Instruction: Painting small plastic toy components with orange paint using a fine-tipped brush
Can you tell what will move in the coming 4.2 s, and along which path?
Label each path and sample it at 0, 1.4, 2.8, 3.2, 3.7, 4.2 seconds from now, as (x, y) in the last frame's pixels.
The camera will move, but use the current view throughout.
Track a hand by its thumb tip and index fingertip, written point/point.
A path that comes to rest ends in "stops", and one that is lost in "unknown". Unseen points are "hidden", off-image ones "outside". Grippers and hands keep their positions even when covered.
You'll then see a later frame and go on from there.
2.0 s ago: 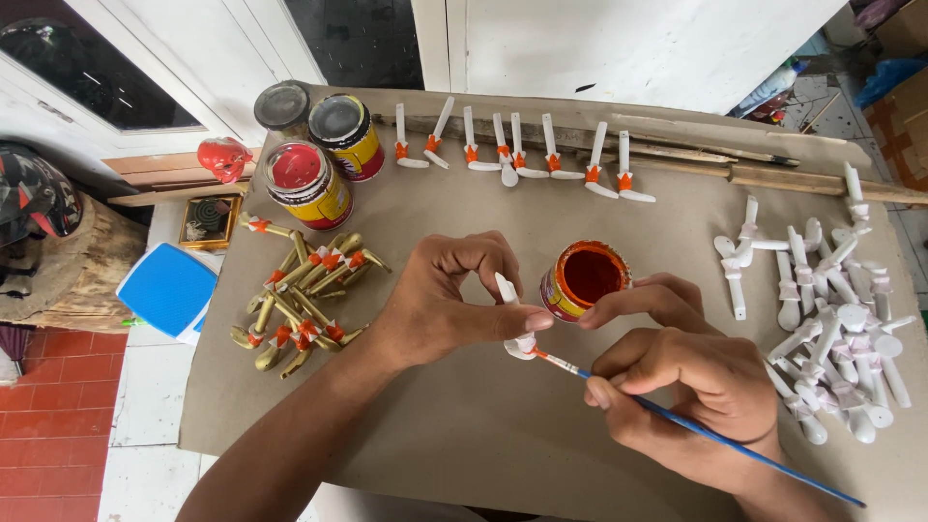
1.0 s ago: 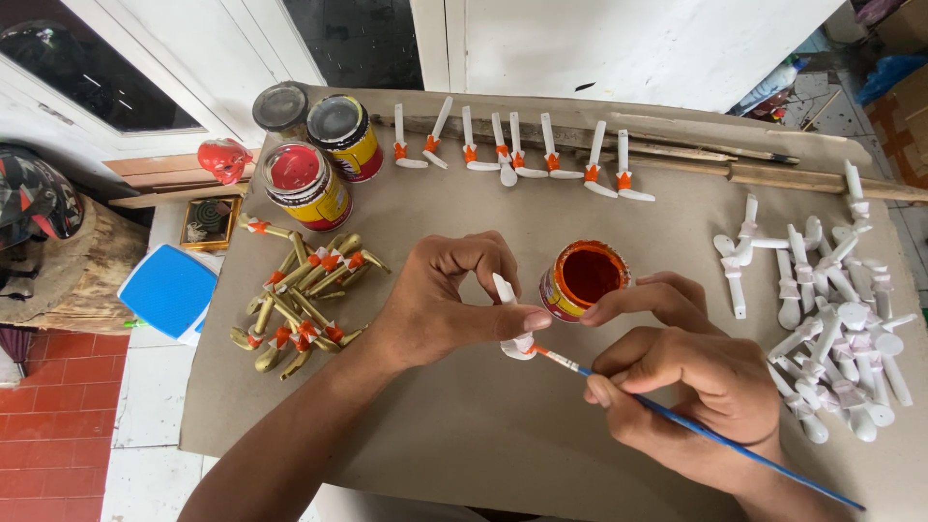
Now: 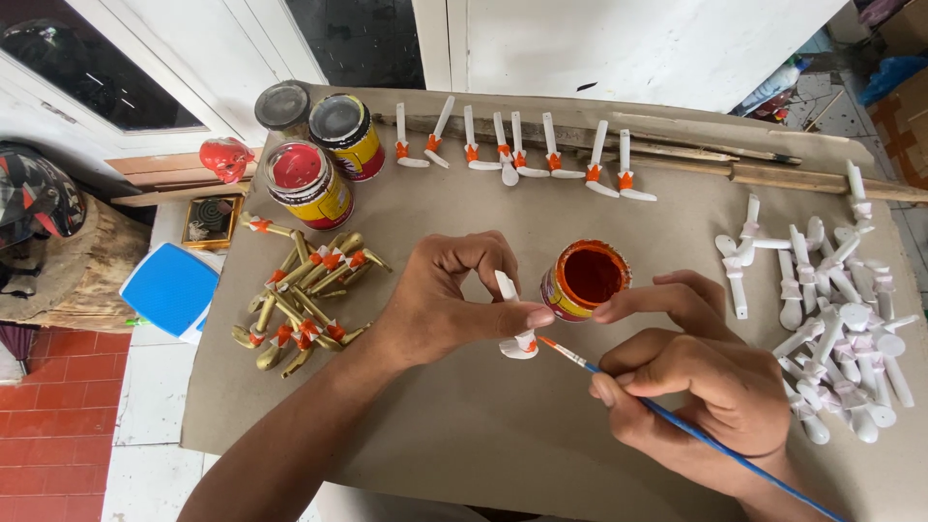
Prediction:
blue fine-tipped paintbrush: (690, 429) (704, 429) (719, 420) (702, 437) (684, 428) (668, 428)
right hand: (593, 381)/(647, 398) (594, 382)/(653, 397) (611, 372)/(665, 388) (595, 392)/(650, 406) (590, 380)/(645, 398) (579, 381)/(626, 397)

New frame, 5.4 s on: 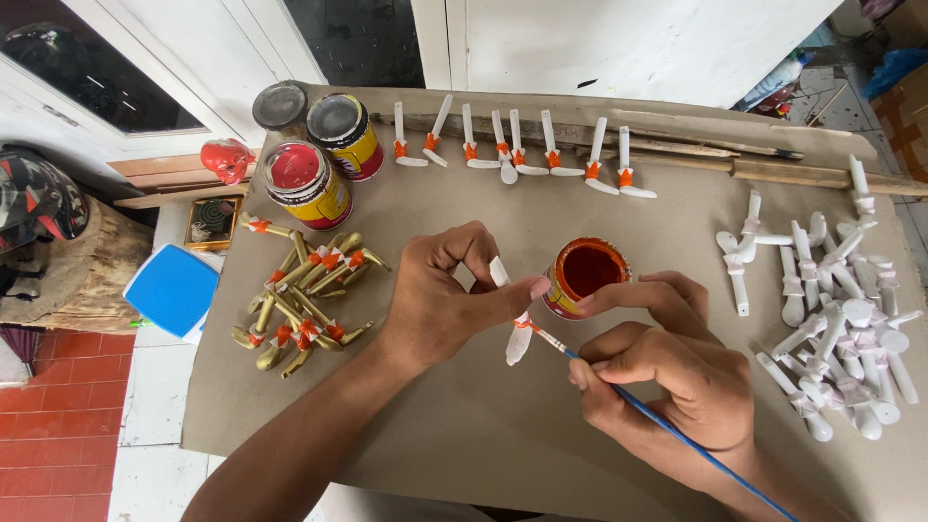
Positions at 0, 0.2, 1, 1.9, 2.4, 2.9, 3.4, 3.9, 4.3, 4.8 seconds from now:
blue fine-tipped paintbrush: (661, 422) (661, 422) (650, 419) (643, 421) (668, 418) (677, 421) (682, 417) (662, 424) (669, 423) (685, 416)

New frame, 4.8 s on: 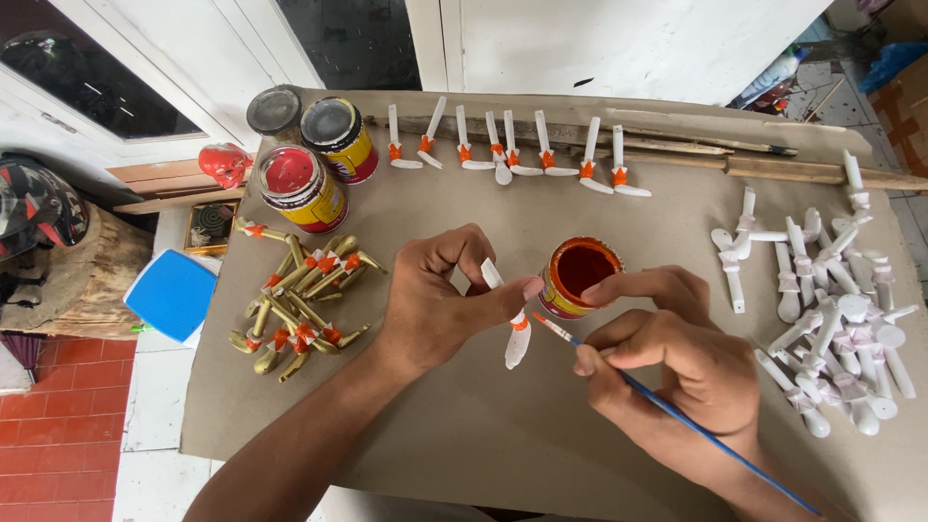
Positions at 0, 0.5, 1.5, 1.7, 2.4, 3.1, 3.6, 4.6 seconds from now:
blue fine-tipped paintbrush: (677, 415) (664, 423) (689, 426) (700, 420) (700, 428) (704, 428) (714, 431) (685, 432)
left hand: (535, 286)/(467, 300) (536, 286)/(464, 298) (540, 302)/(476, 301) (537, 302)/(473, 299) (535, 302)/(497, 303) (533, 305)/(506, 308) (534, 306)/(519, 314) (536, 303)/(520, 312)
right hand: (581, 347)/(624, 373) (570, 369)/(624, 392) (586, 373)/(646, 390) (597, 364)/(648, 382) (597, 371)/(654, 391) (603, 378)/(660, 395) (617, 382)/(673, 399) (594, 390)/(647, 404)

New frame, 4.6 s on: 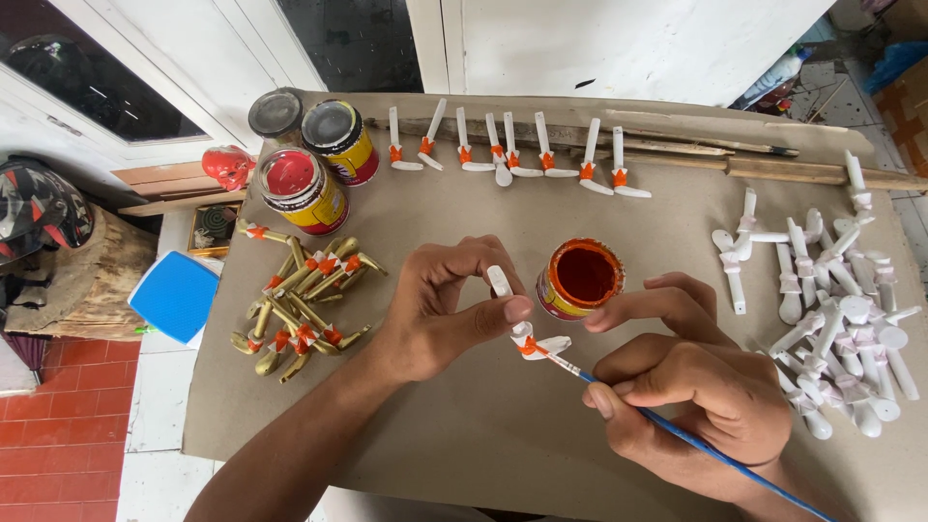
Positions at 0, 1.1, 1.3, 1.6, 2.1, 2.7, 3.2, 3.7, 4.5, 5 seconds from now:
blue fine-tipped paintbrush: (682, 434) (682, 435) (684, 433) (690, 436) (695, 435) (679, 432) (679, 432) (672, 431) stops
left hand: (533, 304)/(518, 314) (531, 304)/(519, 313) (532, 304)/(519, 314) (535, 311)/(499, 314) (538, 309)/(506, 317) (536, 310)/(511, 318) (536, 310)/(508, 317) (535, 309)/(516, 317) stops

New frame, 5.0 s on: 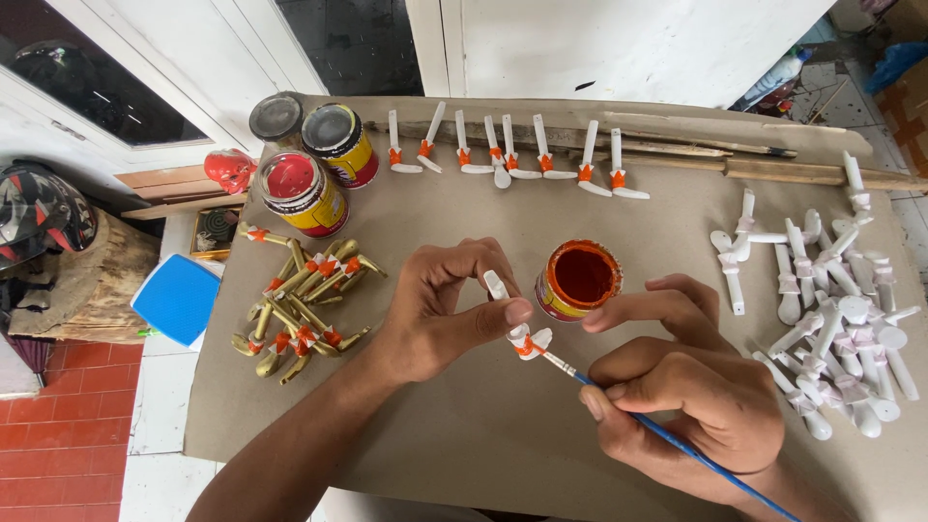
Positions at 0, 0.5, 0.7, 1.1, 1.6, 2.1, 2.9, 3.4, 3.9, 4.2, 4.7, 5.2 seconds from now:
blue fine-tipped paintbrush: (663, 432) (661, 434) (664, 435) (663, 436) (668, 435) (671, 432) (678, 435) (684, 433) (675, 436) (657, 437) stops
left hand: (532, 309)/(514, 318) (533, 307)/(511, 318) (533, 308)/(515, 316) (534, 307)/(512, 318) (534, 310)/(512, 318) (533, 310)/(512, 318) (536, 314)/(515, 322) (536, 317)/(515, 325) (530, 308)/(536, 322) (536, 312)/(520, 329) stops

